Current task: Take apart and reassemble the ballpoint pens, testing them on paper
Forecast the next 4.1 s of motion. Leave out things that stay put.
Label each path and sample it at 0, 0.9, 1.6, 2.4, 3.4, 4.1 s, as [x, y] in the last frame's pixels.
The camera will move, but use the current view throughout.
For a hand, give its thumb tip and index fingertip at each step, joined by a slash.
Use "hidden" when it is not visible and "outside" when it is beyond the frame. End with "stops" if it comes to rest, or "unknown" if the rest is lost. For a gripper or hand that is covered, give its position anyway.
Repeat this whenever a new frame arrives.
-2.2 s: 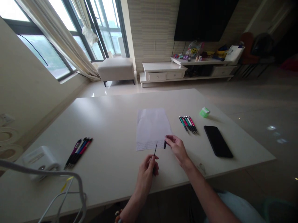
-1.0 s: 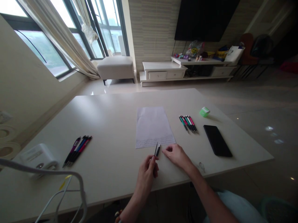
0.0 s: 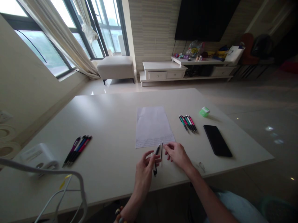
white pen barrel: [155, 168] [167, 155] [169, 153] [154, 154] [157, 161] [159, 161]
ink refill of the white pen: [162, 152] [162, 154] [162, 154] [162, 152] [174, 137] [163, 155]
left hand: [155, 154]/[155, 152] [139, 144]/[138, 141] [112, 143]/[107, 156] [158, 158]/[157, 154] [162, 160]/[161, 164] [163, 161]/[163, 163]
right hand: [162, 146]/[164, 151] [168, 153]/[170, 147] [173, 146]/[178, 151] [163, 149]/[163, 155] [171, 140]/[171, 144] [163, 149]/[161, 153]

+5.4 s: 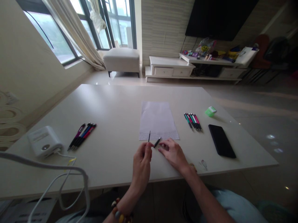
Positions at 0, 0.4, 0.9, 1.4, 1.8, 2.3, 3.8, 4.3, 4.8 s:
white pen barrel: [148, 152] [151, 155] [154, 156] [154, 156] [154, 156] [154, 156] [152, 153] [153, 154] [155, 153]
black grip tip of the white pen: [157, 142] [157, 142] [157, 142] [157, 142] [157, 142] [157, 142] [172, 135] [165, 143] [162, 148]
ink refill of the white pen: [149, 137] [154, 147] [162, 146] [163, 146] [163, 147] [164, 147] [159, 143] [158, 149] hidden
left hand: [150, 145]/[153, 149] [157, 148]/[159, 154] [160, 152]/[161, 157] [159, 152]/[161, 156] [160, 153]/[161, 158] [160, 153]/[161, 158] [158, 149]/[159, 155] [159, 152]/[160, 152] [159, 153]/[160, 154]
right hand: [160, 149]/[159, 146] [167, 137]/[166, 139] [171, 139]/[168, 135] [171, 141]/[168, 136] [171, 140]/[168, 135] [170, 143]/[166, 137] [175, 133]/[172, 132] [166, 140]/[164, 140] [161, 147]/[161, 147]

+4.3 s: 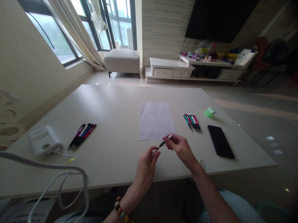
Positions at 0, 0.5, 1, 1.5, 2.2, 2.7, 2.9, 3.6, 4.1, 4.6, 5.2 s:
white pen barrel: [153, 154] [155, 153] [154, 152] [155, 152] [155, 151] [155, 152] [155, 152] [155, 153] [156, 152] [162, 149] [193, 137]
black grip tip of the white pen: [164, 142] [162, 148] [161, 146] [161, 146] [160, 145] [161, 146] [161, 146] [162, 148] [162, 147] [149, 144] [181, 151]
left hand: [159, 152]/[159, 152] [158, 154]/[159, 154] [158, 151]/[159, 152] [159, 151]/[160, 153] [159, 151]/[160, 154] [159, 151]/[161, 154] [160, 152]/[161, 154] [160, 153]/[161, 155] [161, 152]/[162, 156] [155, 144]/[158, 148] [169, 163]/[172, 165]
right hand: [165, 140]/[163, 140] [160, 147]/[160, 147] [161, 144]/[164, 147] [162, 144]/[163, 147] [163, 144]/[161, 143] [163, 145]/[163, 145] [163, 144]/[161, 143] [161, 145]/[165, 149] [162, 144]/[161, 145] [157, 152]/[155, 146] [200, 129]/[198, 143]

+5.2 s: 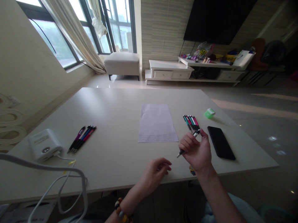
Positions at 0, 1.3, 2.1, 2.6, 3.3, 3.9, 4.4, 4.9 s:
white pen barrel: [192, 138] [171, 145] [170, 145] [176, 131] [164, 132] [178, 123] [184, 120] [184, 120]
black grip tip of the white pen: [181, 153] [158, 147] [159, 147] [173, 149] [164, 146] [180, 135] [188, 128] [188, 128]
sheet of white paper: [157, 123] [167, 132] [168, 132] [156, 125] [154, 121] stops
black grip tip of the red pen: [79, 147] [79, 147] [79, 147] [79, 147] [79, 147] [79, 147] [79, 147] [89, 145]
left hand: [169, 165]/[173, 167] [169, 180]/[166, 163] [168, 179]/[166, 163] [156, 160]/[154, 148] [166, 151]/[168, 159] [157, 156]/[156, 145] [156, 154]/[154, 142] [86, 138]/[83, 138]
right hand: [199, 130]/[198, 145] [161, 144]/[158, 149] [160, 143]/[158, 148] [171, 133]/[177, 123] [163, 141]/[165, 129] [179, 133]/[178, 138] [189, 130]/[190, 129] [181, 132]/[180, 131]

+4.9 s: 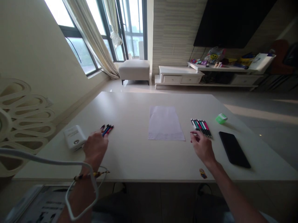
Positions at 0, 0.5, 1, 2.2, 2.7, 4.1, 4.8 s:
red pen barrel: [109, 130] [108, 133] [127, 125] [165, 149] [170, 150] [169, 150] [168, 150]
black grip tip of the red pen: [109, 140] [117, 140] [125, 139] [174, 148] stops
left hand: [108, 134]/[105, 134] [106, 138]/[102, 141] [128, 133]/[127, 136] [168, 152]/[167, 153] [171, 155]/[173, 153] [169, 151]/[170, 153] [169, 152]/[170, 152]
right hand: [192, 134]/[190, 134] [193, 138]/[191, 138] [184, 143]/[180, 147] [179, 146]/[182, 158] [177, 143]/[180, 155] [174, 148]/[173, 151] [174, 149]/[174, 150]

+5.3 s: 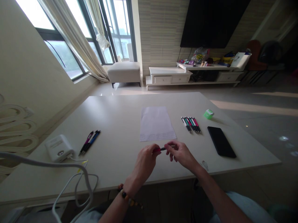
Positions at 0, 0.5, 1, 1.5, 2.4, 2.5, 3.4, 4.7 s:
red pen barrel: [158, 150] [157, 150] [162, 156] [158, 157] [157, 157] [157, 157] [153, 149] [153, 150]
black grip tip of the red pen: [165, 148] [167, 144] [172, 138] [172, 144] hidden hidden hidden [174, 148]
ink refill of the red pen: hidden [161, 148] [167, 146] [161, 144] [160, 144] [160, 143] [165, 151] [164, 151]
left hand: [160, 152]/[161, 153] [159, 151]/[161, 152] [167, 151]/[168, 157] [162, 149]/[163, 154] [160, 149]/[162, 154] [160, 148]/[162, 153] [156, 147]/[156, 145] unknown
right hand: [165, 147]/[165, 148] [167, 146]/[169, 139] [176, 136]/[175, 130] [171, 146]/[171, 140] [168, 145]/[170, 148] [169, 145]/[170, 147] [163, 147]/[163, 145] unknown

